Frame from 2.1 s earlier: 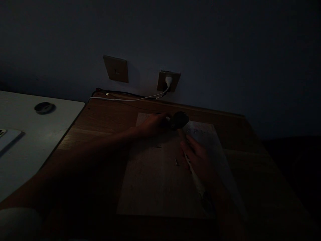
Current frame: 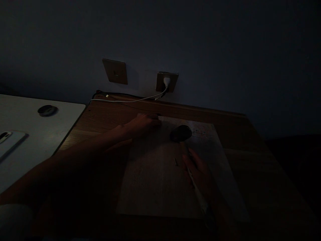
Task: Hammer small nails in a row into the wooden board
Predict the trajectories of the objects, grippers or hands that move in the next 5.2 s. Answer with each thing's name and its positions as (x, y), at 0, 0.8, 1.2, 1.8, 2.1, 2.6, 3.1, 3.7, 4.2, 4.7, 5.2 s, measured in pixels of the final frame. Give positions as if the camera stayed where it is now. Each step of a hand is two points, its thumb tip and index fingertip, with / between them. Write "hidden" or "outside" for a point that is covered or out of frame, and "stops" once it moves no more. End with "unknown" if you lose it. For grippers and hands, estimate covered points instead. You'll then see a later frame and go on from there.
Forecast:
rubber mallet with white handle: (191, 163) (182, 151) (181, 149) (179, 150) (189, 158) (197, 167) (192, 166) (184, 158) (172, 150) (197, 170) (192, 168)
small metal nail: (176, 162) (176, 162) (176, 162) (176, 162) (176, 162) (178, 162) (155, 124) (157, 125) (153, 123) (154, 125) hidden
left hand: (156, 127)/(158, 129) (158, 127)/(165, 120) (157, 127)/(165, 118) (157, 126)/(164, 117) (161, 129)/(162, 124) (176, 170)/(177, 169) (151, 125)/(155, 125) (152, 127)/(156, 127) (150, 127)/(156, 117) (152, 128)/(156, 118) (144, 132)/(148, 124)
right hand: (182, 153)/(180, 154) (172, 140)/(171, 140) (170, 139)/(169, 139) (169, 139)/(167, 135) (178, 145)/(176, 143) (188, 156)/(187, 152) (183, 154)/(181, 152) (173, 147)/(172, 143) (161, 139)/(160, 141) (194, 151)/(188, 156) (196, 172)/(197, 165)

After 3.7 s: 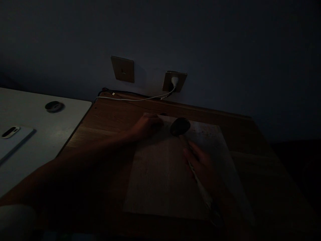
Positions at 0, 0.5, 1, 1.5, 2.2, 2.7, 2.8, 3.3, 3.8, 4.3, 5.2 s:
rubber mallet with white handle: (191, 159) (179, 150) (205, 172) (199, 169) (192, 157) stops
square wooden board: (183, 162) (183, 162) (183, 162) (183, 162) (209, 165) (250, 167) (251, 167) (202, 154) (179, 152) (175, 152) (175, 152)
left hand: (159, 126)/(162, 126) (156, 126)/(162, 117) (158, 127)/(162, 118) (150, 131)/(155, 124) (167, 169)/(173, 160) (209, 181)/(220, 173) (210, 182)/(221, 175) (161, 168)/(172, 159) (128, 159)/(141, 152) (161, 118)/(167, 116) (163, 116)/(164, 122)
right hand: (181, 147)/(178, 143) (169, 139)/(167, 141) (203, 152)/(195, 157) (204, 173)/(202, 166) (252, 190)/(249, 179) unknown

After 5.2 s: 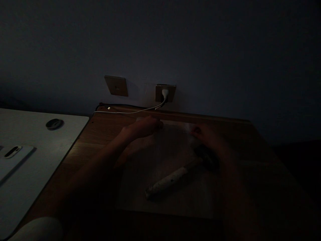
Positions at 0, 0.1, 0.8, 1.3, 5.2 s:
square wooden board: (169, 163) (169, 163) (169, 163) (169, 163) (178, 164)
left hand: (156, 127)/(158, 133) (157, 128)/(158, 133) (164, 120)/(162, 121) (164, 129)/(165, 129) (133, 153)/(138, 147)
right hand: (191, 132)/(191, 135) (190, 132)/(190, 134) (197, 123)/(196, 123) (183, 127)/(188, 133) unknown

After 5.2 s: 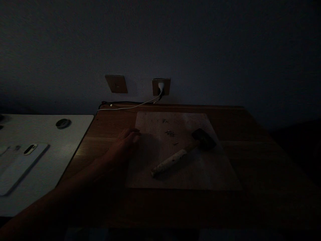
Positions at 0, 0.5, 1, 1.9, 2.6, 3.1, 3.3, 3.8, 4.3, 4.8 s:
rubber mallet with white handle: (187, 151) (187, 151) (187, 151) (187, 151) (187, 151) (187, 151) (185, 165) (208, 177) (218, 161) (219, 161)
square wooden board: (178, 146) (176, 148) (139, 156) (112, 154) (171, 162) (170, 158) stops
small metal nail: hidden hidden hidden hidden hidden hidden (165, 131) (167, 124) (189, 124) (197, 126)
left hand: (137, 141)/(141, 136) (135, 157)/(134, 143) (86, 156)/(90, 150) (61, 155)/(65, 152) (121, 170)/(129, 162) (154, 140)/(160, 136) (159, 136)/(163, 133) (163, 128)/(167, 130) (183, 126)/(188, 126) (192, 129)/(197, 129)

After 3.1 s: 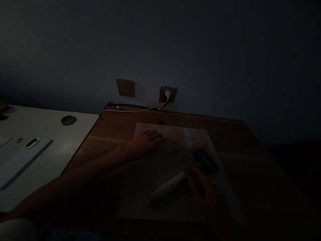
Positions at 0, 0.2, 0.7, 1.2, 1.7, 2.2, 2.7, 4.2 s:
rubber mallet with white handle: (187, 174) (186, 173) (210, 187) (219, 172) (220, 171) (222, 171) (224, 171) (215, 163)
small metal nail: hidden (168, 137) (171, 130) (192, 133) (199, 135) stops
left hand: (157, 146)/(164, 142) (162, 141)/(166, 139) (166, 135)/(170, 137) (186, 135)/(190, 135) (194, 138)/(199, 138) (194, 139)/(199, 139) (194, 139)/(199, 139) (194, 139)/(201, 134)
right hand: (190, 176)/(188, 166) (183, 173)/(181, 165) (202, 177)/(201, 178) (209, 162)/(215, 154) (213, 161)/(217, 155) (214, 159)/(217, 159) (213, 158)/(216, 165) (207, 153)/(207, 149)

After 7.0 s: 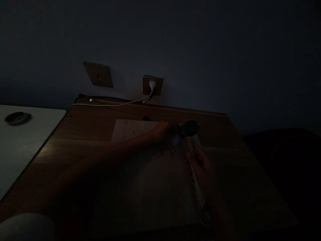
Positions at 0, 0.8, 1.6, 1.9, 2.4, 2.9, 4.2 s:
rubber mallet with white handle: (195, 162) (191, 162) (200, 178) (200, 178) (200, 178) (200, 178) (189, 161)
left hand: (173, 134)/(179, 132) (173, 134)/(180, 128) (165, 151)/(168, 146) (166, 142)/(166, 145) (165, 136)/(165, 138) (167, 133)/(170, 134) (165, 134)/(171, 127)
right hand: (186, 151)/(186, 144) (183, 151)/(184, 145) (193, 167)/(194, 160) (194, 168)/(193, 160) unknown

